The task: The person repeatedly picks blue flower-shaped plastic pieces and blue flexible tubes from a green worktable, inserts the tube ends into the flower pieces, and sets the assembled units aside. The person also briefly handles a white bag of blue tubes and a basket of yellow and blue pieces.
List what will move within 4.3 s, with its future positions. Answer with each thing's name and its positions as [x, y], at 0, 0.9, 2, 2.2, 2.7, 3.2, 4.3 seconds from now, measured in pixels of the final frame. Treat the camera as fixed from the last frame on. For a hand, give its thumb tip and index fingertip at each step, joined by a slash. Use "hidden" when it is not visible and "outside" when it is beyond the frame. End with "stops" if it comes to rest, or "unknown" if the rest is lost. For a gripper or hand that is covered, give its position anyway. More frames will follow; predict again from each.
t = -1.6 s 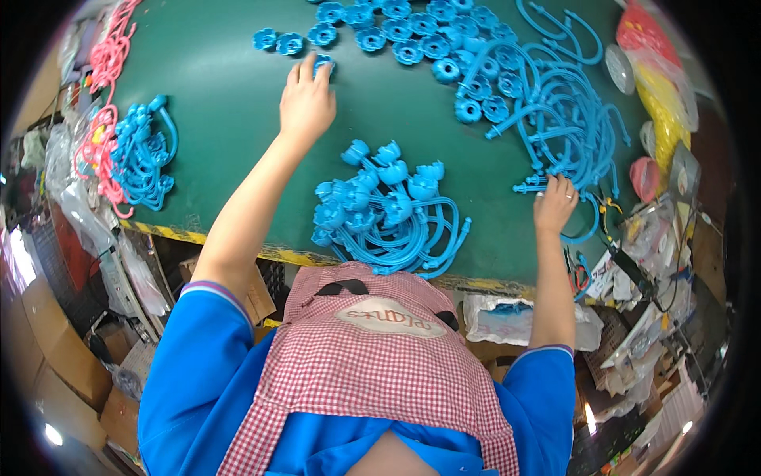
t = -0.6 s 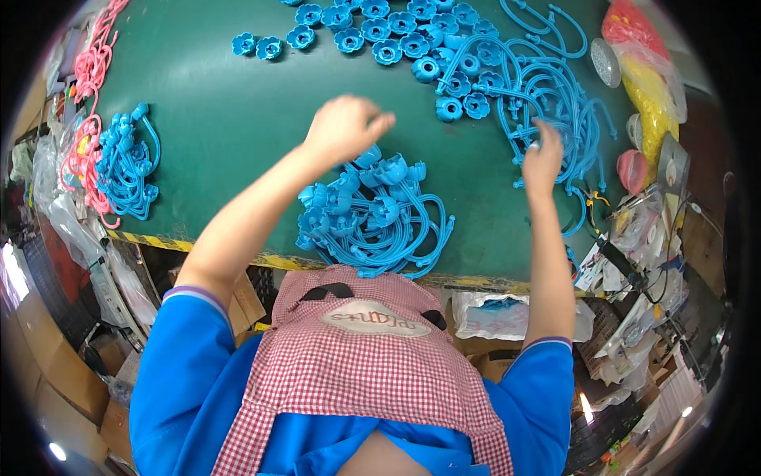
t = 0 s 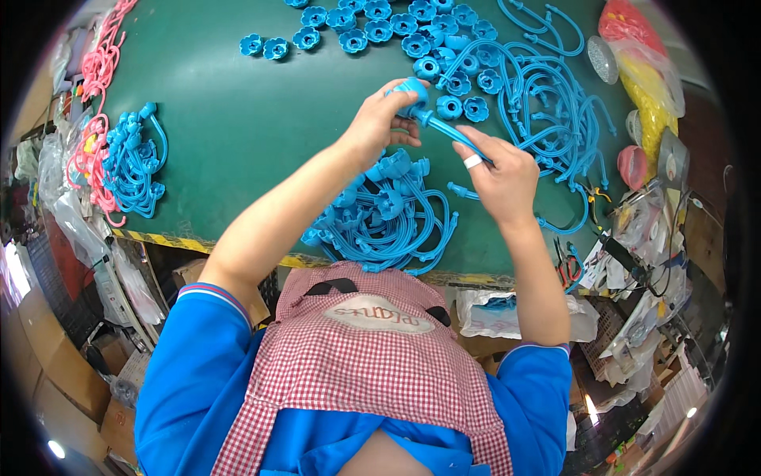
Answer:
bundle of assembled blue flower tubes: [383, 217] [367, 200] [160, 122] stops
cluster of blue flower pieces: [354, 26] [354, 26] [354, 26] [354, 26] [348, 84] [374, 128] [374, 128]
blue plastic flower piece: hidden hidden hidden hidden hidden [335, 158] [412, 200]
curved blue tube: hidden hidden hidden hidden hidden [542, 151] [474, 243]
left hand: [411, 95]/[414, 84] [343, 236]/[376, 230] [148, 141]/[145, 136] [266, 85]/[253, 45] [327, 117]/[334, 70] [342, 185]/[351, 143] [418, 178]/[418, 177]
right hand: [467, 141]/[472, 123] [395, 238]/[428, 202] [283, 4]/outside outside [344, 60]/[337, 38] [520, 169]/[525, 155] [460, 231]/[463, 221]

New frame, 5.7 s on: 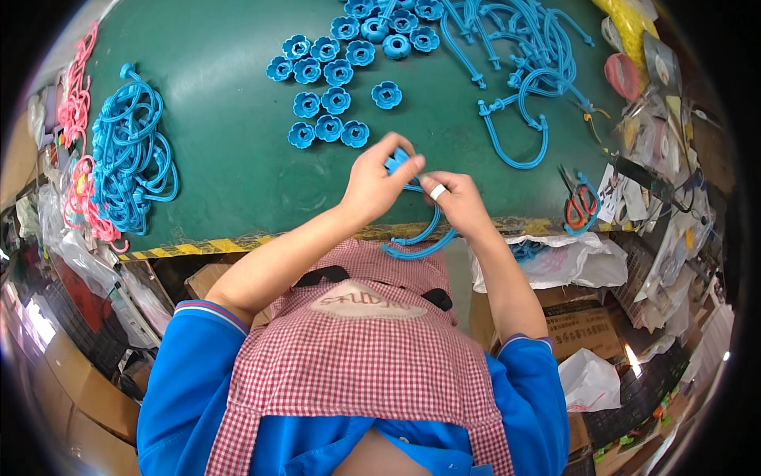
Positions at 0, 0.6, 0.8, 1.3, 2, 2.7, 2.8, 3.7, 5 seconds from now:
blue plastic flower piece: [397, 163] [425, 163] stops
curved blue tube: [447, 236] [442, 219] [442, 219] [442, 219] [442, 219] [442, 219] hidden hidden hidden
blue plastic flower piece: [386, 95] [404, 118] [397, 125] [382, 150] [398, 166] [398, 166] [398, 166] hidden hidden
curved blue tube: [514, 163] [448, 157] [451, 158] [423, 178] [462, 149] stops
blue plastic flower piece: [354, 134] [354, 134] [354, 134] [354, 134] [368, 119] [353, 148] [370, 181] hidden hidden
curved blue tube: hidden hidden hidden hidden [527, 127] [445, 163] [443, 190] hidden hidden
blue plastic flower piece: [329, 129] [329, 129] [329, 129] [329, 129] [329, 129] [329, 129] [329, 129] [359, 148] hidden
curved blue tube: hidden hidden hidden hidden hidden [525, 89] [525, 89] [418, 173] hidden
blue plastic flower piece: [301, 134] [301, 134] [301, 134] [301, 134] [301, 134] [301, 134] [301, 134] [301, 134] [354, 152]
left hand: [419, 158]/[410, 154] [411, 114]/[410, 106] [397, 111]/[406, 107] [391, 155]/[389, 134] [375, 128]/[376, 105] [371, 136]/[372, 143] [361, 153]/[356, 152] [379, 141]/[382, 148] [353, 120]/[365, 126]
right hand: [429, 175]/[427, 168] [451, 162]/[456, 155] [452, 165]/[457, 157] [426, 172]/[418, 182] [525, 135]/[540, 118] [473, 155]/[459, 155] [489, 128]/[487, 119] [407, 151]/[408, 149] [402, 161]/[398, 147]

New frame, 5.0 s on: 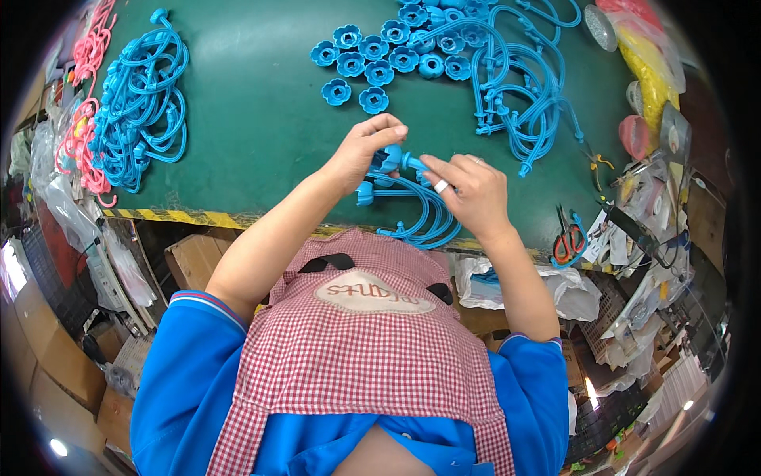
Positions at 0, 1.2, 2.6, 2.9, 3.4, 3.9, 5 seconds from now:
blue plastic flower piece: [373, 100] [398, 129] [369, 137] hidden hidden hidden hidden
curved blue tube: hidden [548, 133] [414, 188] hidden hidden hidden hidden
blue plastic flower piece: [379, 73] [379, 73] [388, 85] [388, 124] [365, 132] hidden hidden
curved blue tube: hidden hidden [511, 135] [470, 163] [438, 175] hidden hidden
blue plastic flower piece: [337, 92] [337, 92] [337, 92] [337, 92] [337, 92] [405, 133] hidden
left hand: [393, 125]/[401, 132] [400, 123]/[393, 116] [393, 96]/[383, 90] [394, 96]/[406, 104] [355, 118]/[348, 116] [406, 122]/[406, 112] [371, 86]/[365, 87]
right hand: [431, 174]/[430, 161] [503, 139]/[509, 123] [511, 144]/[520, 132] [468, 173]/[473, 156] [483, 138]/[502, 132] [550, 146]/[550, 131] [561, 133]/[549, 149]

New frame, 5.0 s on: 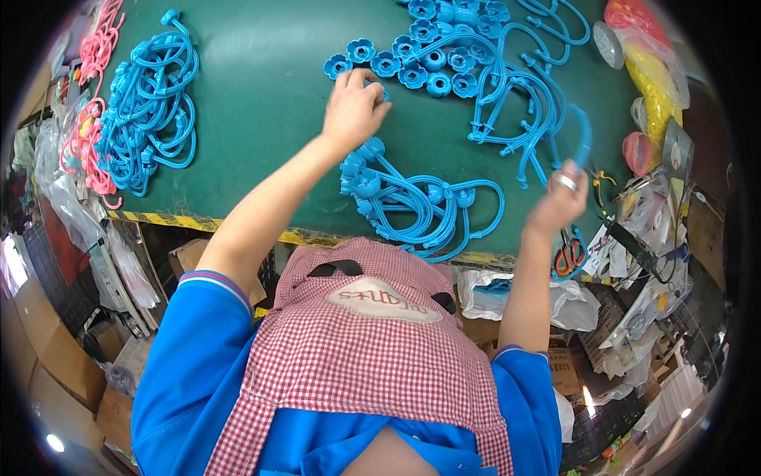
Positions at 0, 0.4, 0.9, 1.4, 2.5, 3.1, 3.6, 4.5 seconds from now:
blue plastic flower piece: [376, 90] [429, 142] [438, 185] hidden hidden hidden hidden hidden
curved blue tube: [580, 149] [590, 214] [559, 246] hidden hidden hidden hidden hidden
bundle of assembled blue flower tubes: [410, 200] [410, 200] [410, 200] [397, 194] [182, 57] [156, 33] stops
curved blue tube: hidden [356, 100] [356, 100] [356, 100] [385, 129] [458, 184] [469, 183] [408, 208]
blue plastic flower piece: [338, 67] [338, 67] [338, 67] [338, 67] [338, 67] [352, 65] [345, 107] [363, 171]
left hand: [385, 101]/[378, 102] [425, 114]/[436, 121] [455, 163]/[452, 175] [380, 239]/[409, 235] [222, 101]/[226, 68] [352, 78]/[363, 53] [359, 98]/[357, 93] [409, 121]/[409, 113]
right hand: [568, 158]/[555, 172] [578, 206]/[555, 230] [583, 248]/[551, 267] [435, 220]/[459, 203] [404, 156]/[396, 138] [463, 179]/[467, 174] [465, 183]/[463, 177] [487, 134]/[492, 128]

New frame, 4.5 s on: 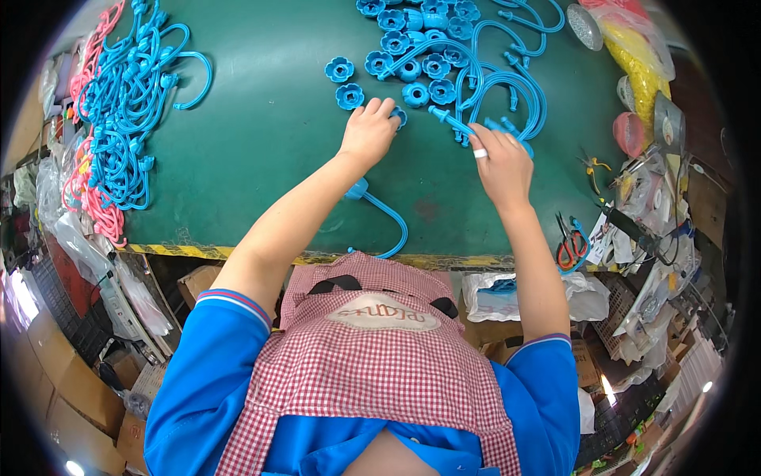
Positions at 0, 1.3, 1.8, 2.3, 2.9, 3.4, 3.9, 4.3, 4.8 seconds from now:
blue plastic flower piece: [397, 117] [387, 167] stops
curved blue tube: [473, 133] [372, 228] [372, 228] [372, 228] [372, 228] hidden hidden hidden hidden
blue plastic flower piece: [350, 96] [363, 141] [377, 167] [354, 165] hidden hidden hidden hidden hidden
curved blue tube: hidden [455, 144] [445, 187] [409, 205] hidden hidden hidden hidden hidden
blue plastic flower piece: [339, 69] [339, 69] [339, 69] [346, 66] [350, 184] hidden hidden hidden hidden
curved blue tube: hidden [524, 159] [524, 159] [480, 204] [409, 206] hidden hidden hidden hidden
blue plastic flower piece: [379, 63] [379, 63] [379, 63] [379, 63] [379, 63] [379, 128] [376, 166] hidden hidden
curved blue tube: hidden [435, 79] [435, 79] [435, 79] [435, 79] [461, 175] [444, 245] hidden hidden
blue plastic flower piece: hidden hidden hidden [409, 96] [409, 96] [409, 96] [409, 96] [415, 103] [401, 114]
curved blue tube: hidden hidden hidden hidden [473, 64] [473, 64] [473, 64] [482, 79] [447, 129]
left hand: [392, 135]/[391, 127] [369, 126]/[360, 126] [371, 133]/[385, 155] [353, 89]/[348, 65] [374, 148]/[365, 141] [377, 103]/[377, 105] [389, 174]/[390, 171] [409, 120]/[413, 93] [402, 129]/[402, 103]
right hand: [468, 139]/[473, 131] [455, 148]/[450, 129] [412, 182]/[410, 172] [439, 192]/[447, 182] [402, 153]/[395, 145] [427, 156]/[429, 142] [394, 187]/[395, 186] [473, 102]/[466, 91] [435, 132]/[436, 121]

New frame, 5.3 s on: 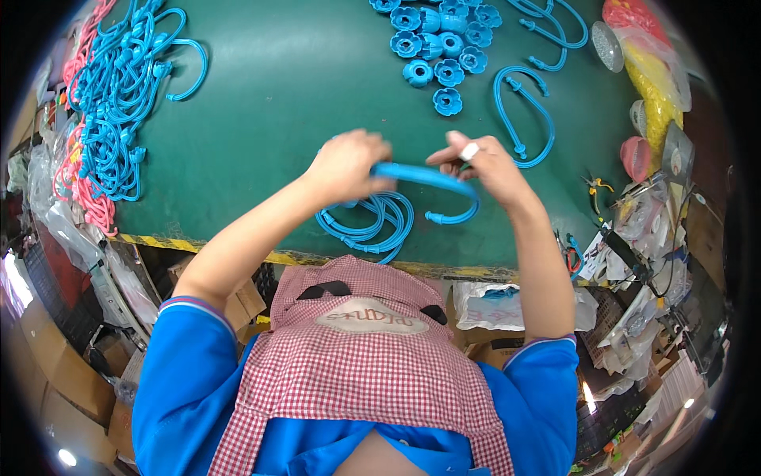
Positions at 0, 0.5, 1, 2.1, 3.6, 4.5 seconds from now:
curved blue tube: [452, 183] [414, 184] [414, 184] [414, 184] hidden hidden
blue plastic flower piece: [417, 73] [425, 91] [426, 97] hidden hidden hidden
curved blue tube: [502, 76] [549, 60] [434, 60] hidden hidden hidden
curved blue tube: [552, 133] [552, 133] [552, 133] [483, 216] hidden hidden
blue plastic flower piece: [447, 101] [447, 101] hidden [416, 141] hidden hidden
blue plastic flower piece: hidden hidden hidden [420, 42] [403, 121] hidden
curved blue tube: hidden hidden hidden hidden [580, 153] [558, 172]
left hand: [390, 169]/[391, 148] [424, 106]/[422, 81] [429, 116]/[426, 90] [435, 133]/[429, 134] [404, 117]/[403, 108] [447, 136]/[452, 127]
right hand: [450, 139]/[445, 137] [531, 84]/[518, 97] [439, 82]/[438, 100] [443, 161]/[438, 164] [511, 164]/[514, 152] [518, 172]/[521, 160]

